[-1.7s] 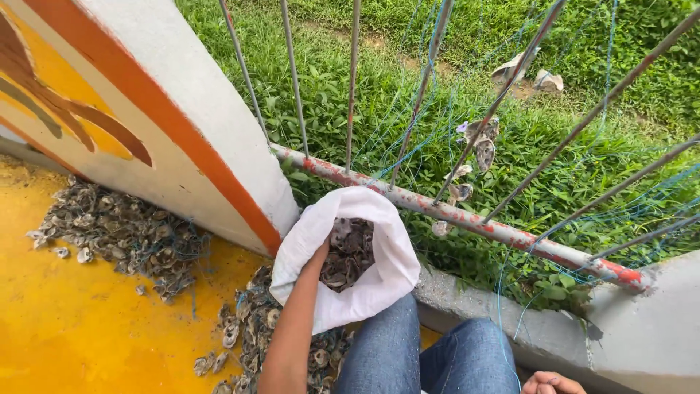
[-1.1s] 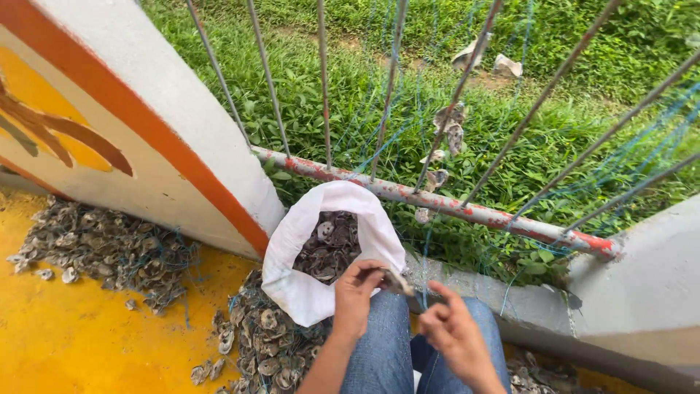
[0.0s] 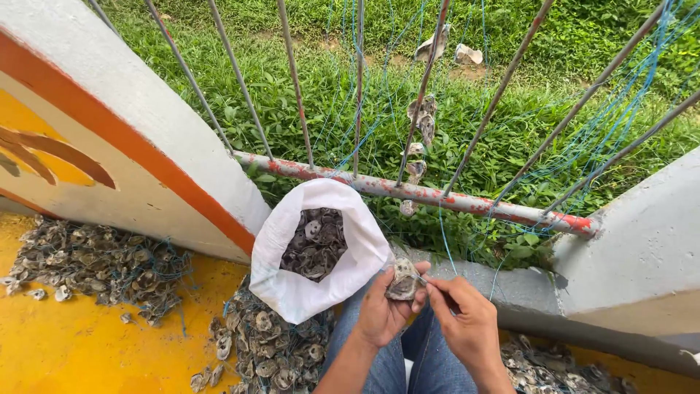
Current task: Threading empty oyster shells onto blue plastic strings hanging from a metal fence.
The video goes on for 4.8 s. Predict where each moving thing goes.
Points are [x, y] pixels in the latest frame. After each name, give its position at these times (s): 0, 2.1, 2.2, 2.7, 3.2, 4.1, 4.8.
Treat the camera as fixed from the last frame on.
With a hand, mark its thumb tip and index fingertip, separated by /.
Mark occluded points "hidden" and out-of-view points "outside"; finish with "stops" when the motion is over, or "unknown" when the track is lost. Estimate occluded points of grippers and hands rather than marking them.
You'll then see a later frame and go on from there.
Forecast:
grey-white oyster shell: [402, 280] outside outside outside outside outside outside
blue plastic string: [444, 235] outside outside outside outside outside outside
left hand: [389, 267]/[423, 265] outside outside outside outside outside outside

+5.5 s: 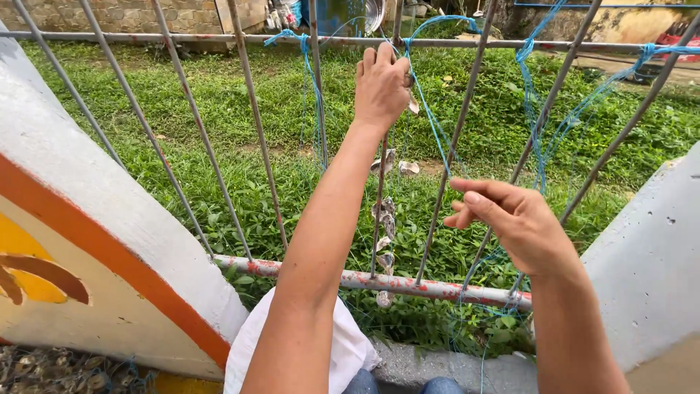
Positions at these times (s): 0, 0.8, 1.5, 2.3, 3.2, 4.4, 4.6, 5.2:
grey-white oyster shell: [410, 93] [418, 101] [423, 102] hidden hidden hidden hidden hidden
blue plastic string: [436, 134] [431, 199] [434, 214] [420, 286] [481, 285] [381, 322] [397, 324] [423, 322]
left hand: [397, 76]/[402, 78] [416, 78]/[412, 81] [413, 82]/[413, 84] outside [307, 330]/[301, 329] [318, 293]/[318, 291] [305, 307]/[309, 308] [313, 330]/[325, 326]
right hand: [479, 195]/[461, 186] [446, 331]/[432, 320] [446, 363]/[437, 351] outside outside outside outside outside

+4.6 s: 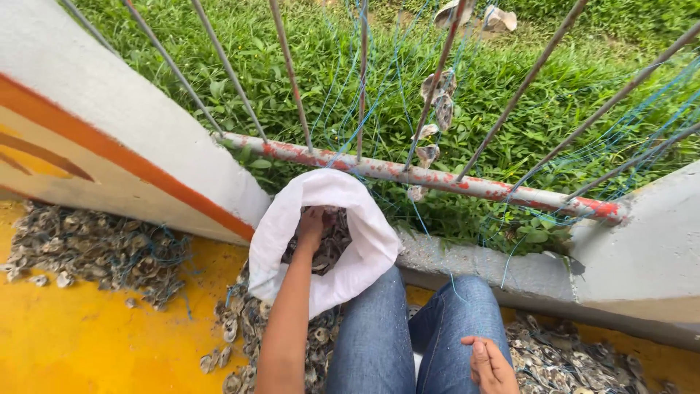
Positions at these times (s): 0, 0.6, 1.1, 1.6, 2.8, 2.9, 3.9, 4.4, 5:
pale oval oyster shell: hidden [352, 247] [412, 312] [428, 336] [441, 343] [440, 344] [424, 281] [465, 97] [471, 71]
blue plastic string: [425, 230] [461, 237] [557, 264] [577, 266] [483, 249] [488, 248] [433, 230] [487, 169] [462, 131]
left hand: [323, 205]/[328, 206] [334, 240]/[348, 235] [394, 292]/[425, 276] [404, 320]/[431, 312] [434, 332]/[442, 322] [433, 331]/[441, 321] [428, 285]/[427, 267] [453, 96]/[465, 72] [455, 70]/[472, 46]
right hand: [478, 345]/[465, 343] [476, 350]/[468, 347] [471, 325]/[473, 312] [455, 325]/[462, 315] [457, 328]/[449, 321] [457, 330]/[449, 323] unknown

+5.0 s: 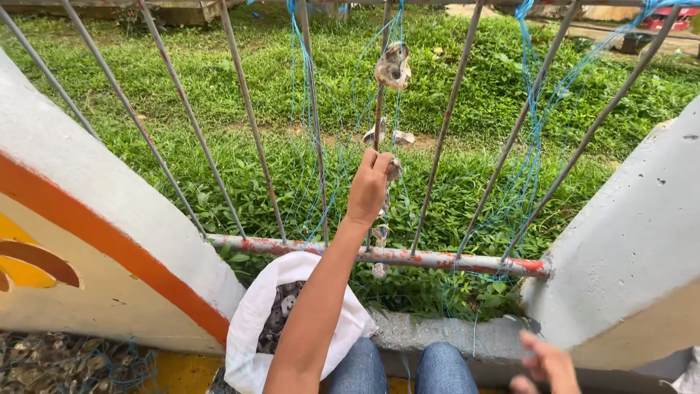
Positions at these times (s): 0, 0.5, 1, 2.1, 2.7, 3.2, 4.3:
blue plastic string: [396, 208] [400, 204] [403, 202] [401, 188] [403, 153] [390, 129] [396, 141]
left hand: [383, 170]/[389, 156] [381, 172]/[387, 159] [392, 164]/[395, 150] [389, 161]/[393, 146] [384, 158]/[392, 147] [387, 152]/[395, 149] [387, 148]/[392, 151]
right hand: [517, 362]/[523, 343] [407, 231]/[405, 221] [410, 237]/[403, 244] [413, 217]/[411, 220] [415, 163]/[413, 158] [394, 124]/[387, 127] [407, 143]/[410, 138]

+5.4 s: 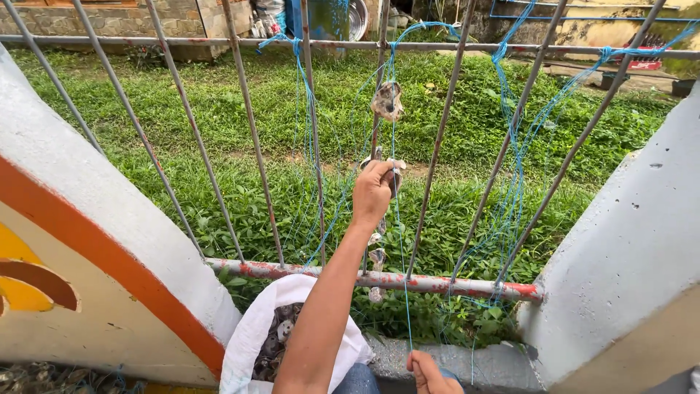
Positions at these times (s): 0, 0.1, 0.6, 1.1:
left hand: [389, 174]/[400, 165] [391, 174]/[401, 166] [390, 174]/[399, 166] [402, 273]/[410, 269]
right hand: [415, 362]/[414, 355] [415, 363]/[416, 353] [416, 363]/[412, 354] [409, 346]/[402, 347]

